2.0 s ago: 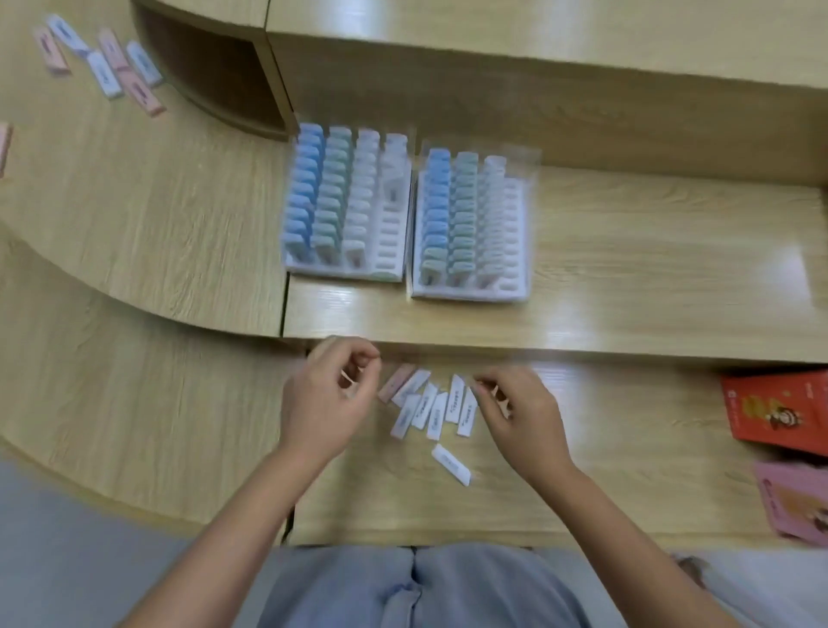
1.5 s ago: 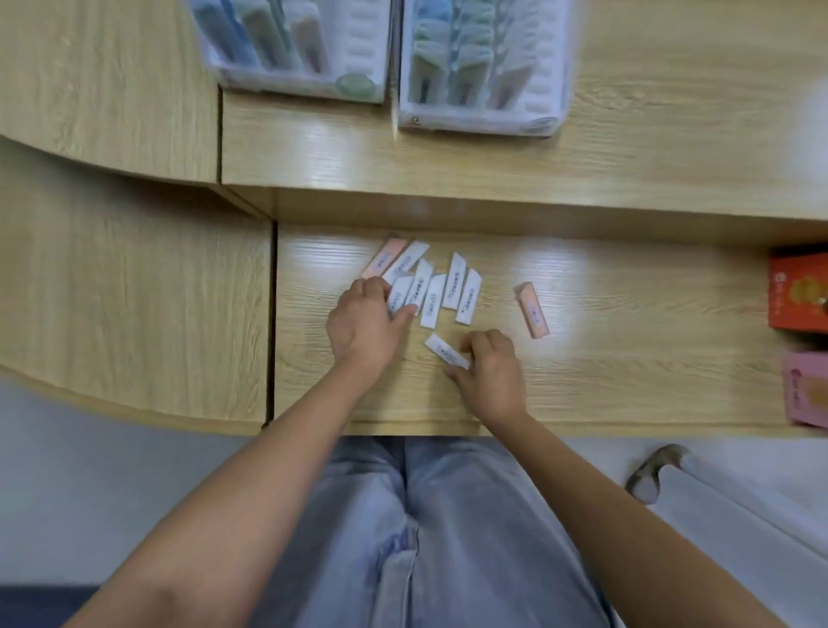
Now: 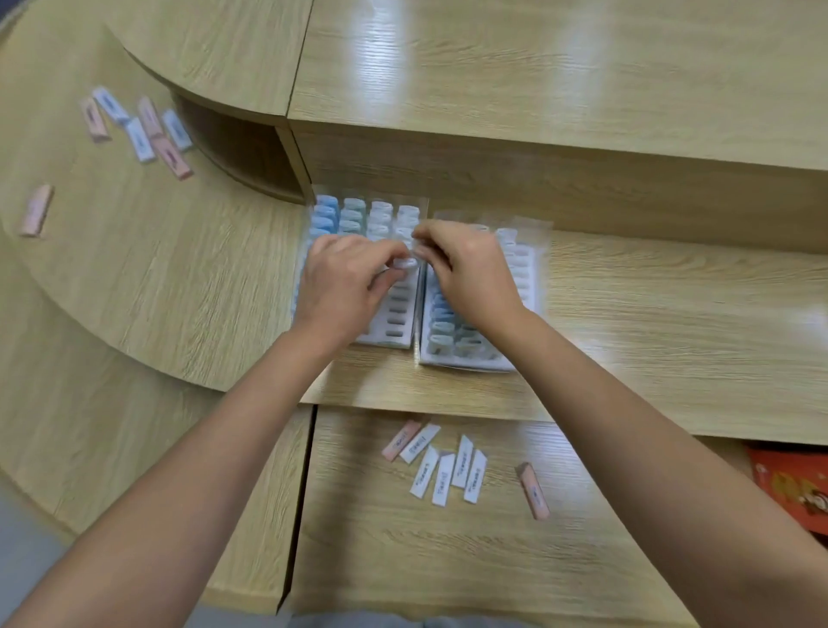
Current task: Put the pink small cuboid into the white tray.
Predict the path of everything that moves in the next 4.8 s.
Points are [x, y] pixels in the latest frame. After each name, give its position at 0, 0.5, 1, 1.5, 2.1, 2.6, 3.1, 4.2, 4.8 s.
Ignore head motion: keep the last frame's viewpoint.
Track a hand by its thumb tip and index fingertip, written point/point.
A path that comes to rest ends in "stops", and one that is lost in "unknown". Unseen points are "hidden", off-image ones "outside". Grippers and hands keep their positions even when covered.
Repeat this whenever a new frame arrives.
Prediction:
white eraser: [413, 246] [413, 252] [406, 256] [403, 263] hidden hidden hidden hidden hidden
white eraser: [424, 471] [424, 471] [424, 471] [424, 471] [431, 456] [422, 473] [417, 485] [398, 297] [397, 299]
white eraser: [475, 477] [475, 477] [475, 477] [475, 477] [477, 458] [483, 488] [446, 464] [410, 283] [407, 284]
left hand: [403, 268]/[399, 260] [401, 273]/[399, 261] [401, 267]/[397, 268] [419, 402]/[416, 397] [430, 468]/[417, 447] [420, 477]/[408, 458] [419, 487]/[417, 469] [401, 298]/[400, 283] [404, 297]/[398, 288]
right hand: [421, 245]/[418, 239] [418, 249]/[423, 252] [427, 264]/[404, 255] [489, 377]/[478, 365] [478, 464]/[493, 447] [480, 483]/[482, 470] [441, 460]/[444, 435] [415, 284]/[420, 280] [416, 278]/[415, 276]

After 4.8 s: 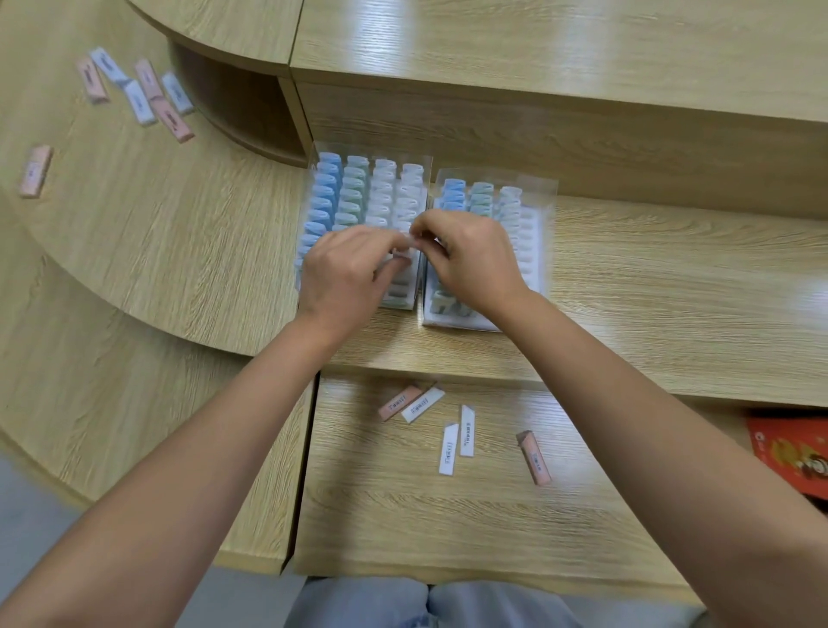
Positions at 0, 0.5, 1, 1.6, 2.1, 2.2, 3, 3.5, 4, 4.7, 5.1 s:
white eraser: [448, 449] [448, 449] [449, 434] [443, 437] [395, 343] [385, 292] [400, 273] [398, 281] stops
white eraser: [467, 430] [467, 430] [467, 428] [461, 421] [447, 350] [436, 279] [410, 259] [409, 262] [395, 259] stops
white eraser: [422, 404] [422, 404] [422, 404] [422, 404] [422, 404] [422, 404] [422, 404] [422, 404] [422, 404] [435, 394] [445, 415]
left hand: [407, 252]/[400, 244] [399, 264]/[395, 245] [457, 436]/[425, 419] [443, 438]/[437, 429] [389, 329]/[388, 310] [381, 286]/[378, 275] [395, 265]/[393, 266] [400, 277]/[396, 273] [399, 279]/[387, 273] [421, 414]/[422, 394] [448, 417]/[444, 403]
right hand: [419, 235]/[418, 234] [458, 249]/[441, 228] [470, 407]/[481, 407] [463, 426]/[466, 409] [464, 330]/[461, 322] [460, 272]/[460, 264] [411, 254]/[412, 247] [412, 259]/[412, 255] [439, 263]/[416, 247] [485, 445]/[475, 440] [474, 434]/[470, 424]

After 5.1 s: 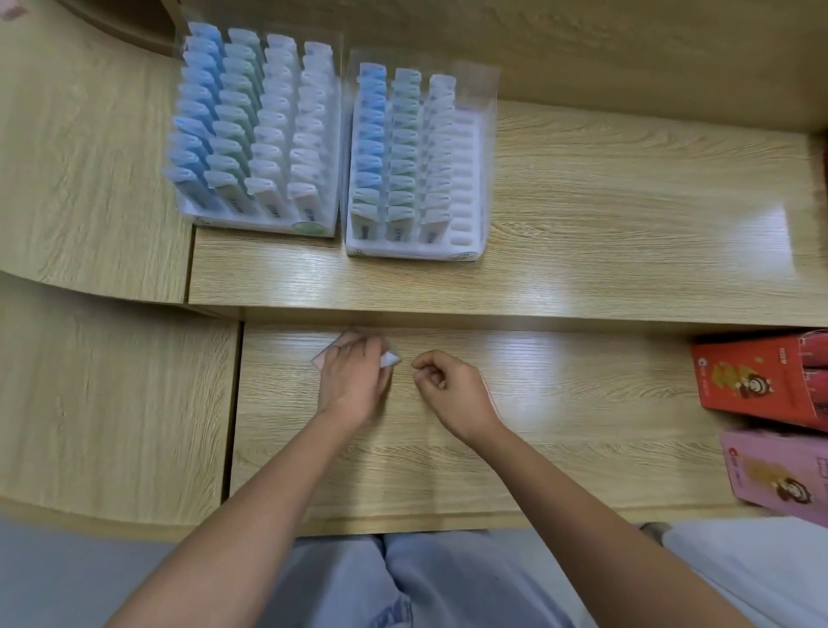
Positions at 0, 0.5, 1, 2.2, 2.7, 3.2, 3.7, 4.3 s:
white eraser: [388, 360] [490, 228] [478, 84] [479, 98] stops
pink eraser: [321, 359] [321, 359] [321, 359] [346, 340] [342, 358] [448, 316] [494, 202] [484, 216]
pink eraser: [490, 395] [490, 395] [490, 395] [485, 384] [470, 395] [527, 264] [506, 176] [502, 194]
left hand: [391, 362]/[386, 347] [426, 325]/[420, 304] [400, 358]/[412, 349] [340, 360]/[337, 335] [333, 367]/[330, 358] [455, 300]/[461, 256] [483, 212]/[492, 203] [476, 204]/[486, 190]
right hand: [418, 376]/[413, 367] [511, 219]/[510, 201] [487, 70]/[481, 75] [485, 387]/[483, 381] [482, 397]/[476, 394] [523, 251]/[527, 222] [501, 179]/[491, 183] [508, 188]/[498, 192]

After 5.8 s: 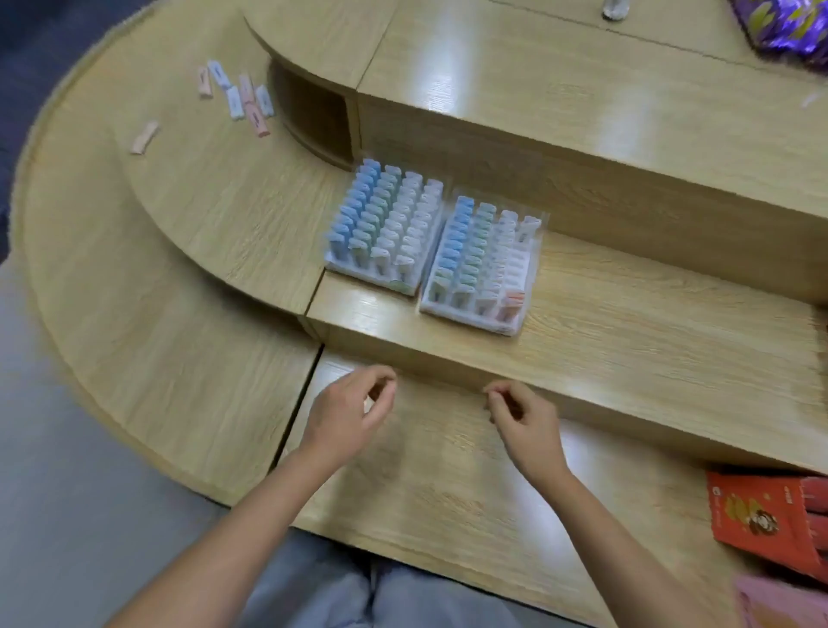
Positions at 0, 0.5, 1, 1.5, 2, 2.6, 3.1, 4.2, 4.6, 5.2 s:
pink eraser: [144, 137] [144, 137] [144, 137] [144, 137] [144, 137] [139, 143] [215, 101] [224, 111] [233, 123] [168, 145]
pink eraser: [204, 82] [204, 82] [204, 82] [204, 82] [204, 82] [195, 104] [207, 112] hidden hidden [135, 99]
pink eraser: [246, 88] [246, 88] [246, 88] [246, 88] [246, 88] [246, 88] [246, 88] [234, 104] [227, 113] [140, 96]
white eraser: [219, 74] [219, 74] [219, 74] [219, 74] [219, 74] [213, 96] [218, 108] [237, 100] [235, 112] [146, 96]
white eraser: [264, 100] [264, 100] [264, 100] [264, 100] [264, 100] [264, 100] [264, 100] [253, 106] [258, 120] [219, 128]
left hand: [380, 394]/[383, 391] [71, 611]/[110, 598] outside outside outside/[28, 127] [171, 91]/[203, 67] [182, 100]/[197, 89] [207, 90]/[231, 76] [207, 96]/[221, 86] [121, 92]/[118, 102]
right hand: [477, 403]/[467, 405] [161, 451]/[156, 455] [97, 480]/[74, 491] [4, 274]/outside [33, 120]/[40, 117] [133, 143]/[142, 147] [206, 101]/[216, 97] [220, 106]/[241, 104] [222, 116]/[249, 109] [180, 121]/[177, 130]

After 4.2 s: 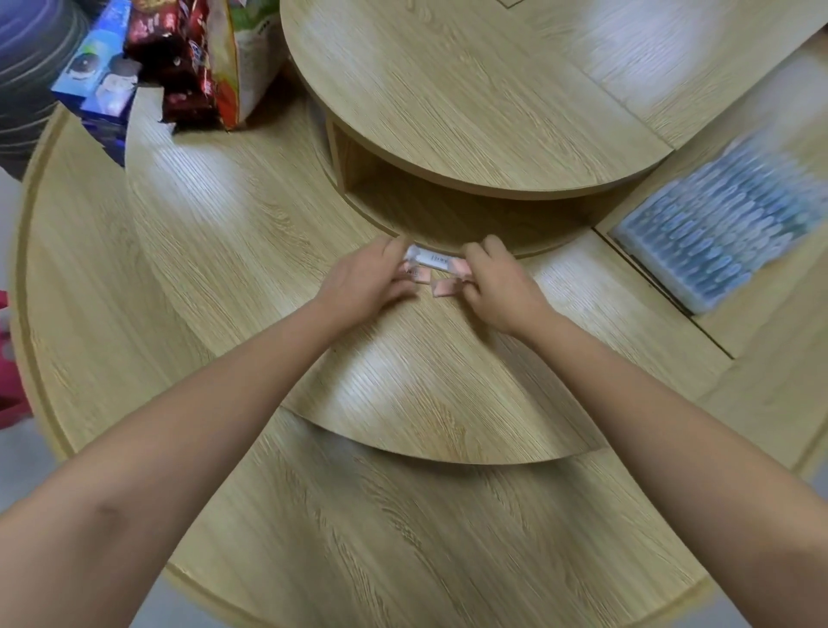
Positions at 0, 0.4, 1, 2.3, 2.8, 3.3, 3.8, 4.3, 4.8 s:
pink eraser: [445, 286] [451, 289] [480, 365] outside outside outside [815, 329] [768, 334] [775, 330]
pink eraser: hidden hidden [383, 369] outside outside outside [765, 333] [748, 337] [733, 340]
pink eraser: [419, 273] [419, 288] [399, 359] outside outside outside [803, 318] [755, 315] [763, 315]
pink eraser: [459, 268] hidden hidden outside outside outside [796, 304] [746, 322] [752, 311]
white eraser: [404, 268] [411, 282] [384, 360] outside outside outside outside [787, 318] [793, 322]
white eraser: hidden hidden hidden outside outside outside outside [793, 320] [763, 312]
white eraser: [428, 258] [436, 266] [468, 305] outside outside outside [794, 298] [748, 306] [756, 295]
left hand: [416, 285]/[404, 250] [416, 291]/[396, 271] [415, 372]/[405, 387] outside outside outside [790, 317]/[786, 335] [751, 326]/[731, 330] [747, 331]/[728, 338]
right hand: [454, 285]/[461, 262] [448, 292]/[454, 261] [468, 334]/[476, 344] outside outside outside [802, 307]/[804, 319] [758, 317]/[748, 309] [776, 311]/[760, 288]

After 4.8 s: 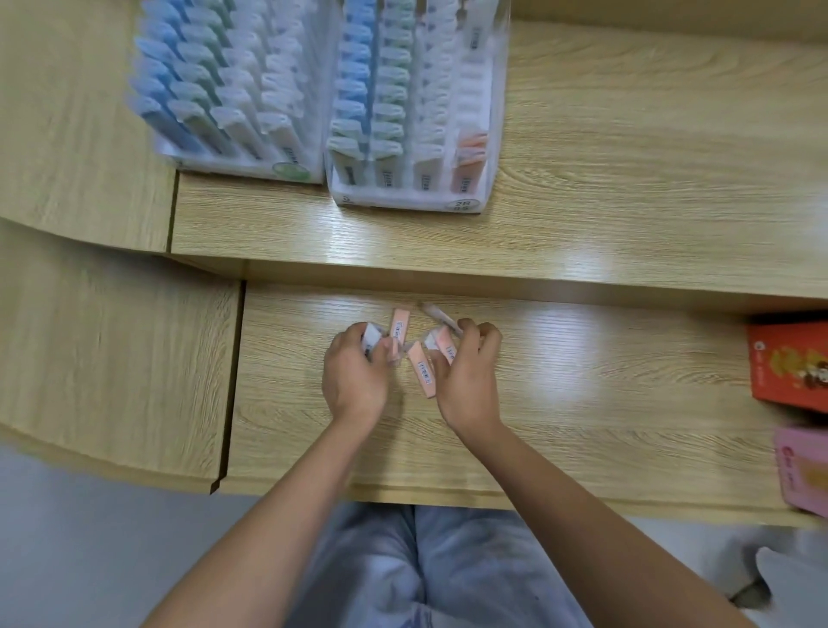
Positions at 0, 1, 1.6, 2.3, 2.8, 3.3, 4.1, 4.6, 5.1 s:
pink eraser: [389, 348] [373, 347] [403, 338] [465, 45] [470, 104] [474, 110] [469, 119] [476, 121] [476, 121]
pink eraser: [399, 330] [399, 330] [399, 330] [399, 330] [399, 330] [399, 330] [399, 330] [399, 330] [412, 320]
pink eraser: [446, 344] [451, 348] [470, 338] [489, 79] [481, 98] [480, 105] [472, 119] [476, 132] [477, 108]
white eraser: [373, 338] [341, 330] stops
white eraser: [432, 342] [450, 363] stops
left hand: [379, 335]/[367, 331] [382, 356]/[360, 346] [416, 347]/[410, 300] outside [483, 73]/[486, 62] [490, 80]/[487, 80] [475, 81]/[476, 85] [375, 258]/[380, 259] [410, 309]/[395, 308]
right hand: [441, 351]/[463, 320] [444, 352]/[449, 351] [466, 332]/[468, 298] [503, 38]/[508, 23] [492, 61]/[493, 46] [490, 70]/[491, 62] [491, 86]/[482, 80] [493, 105]/[484, 114] [487, 307]/[484, 298]

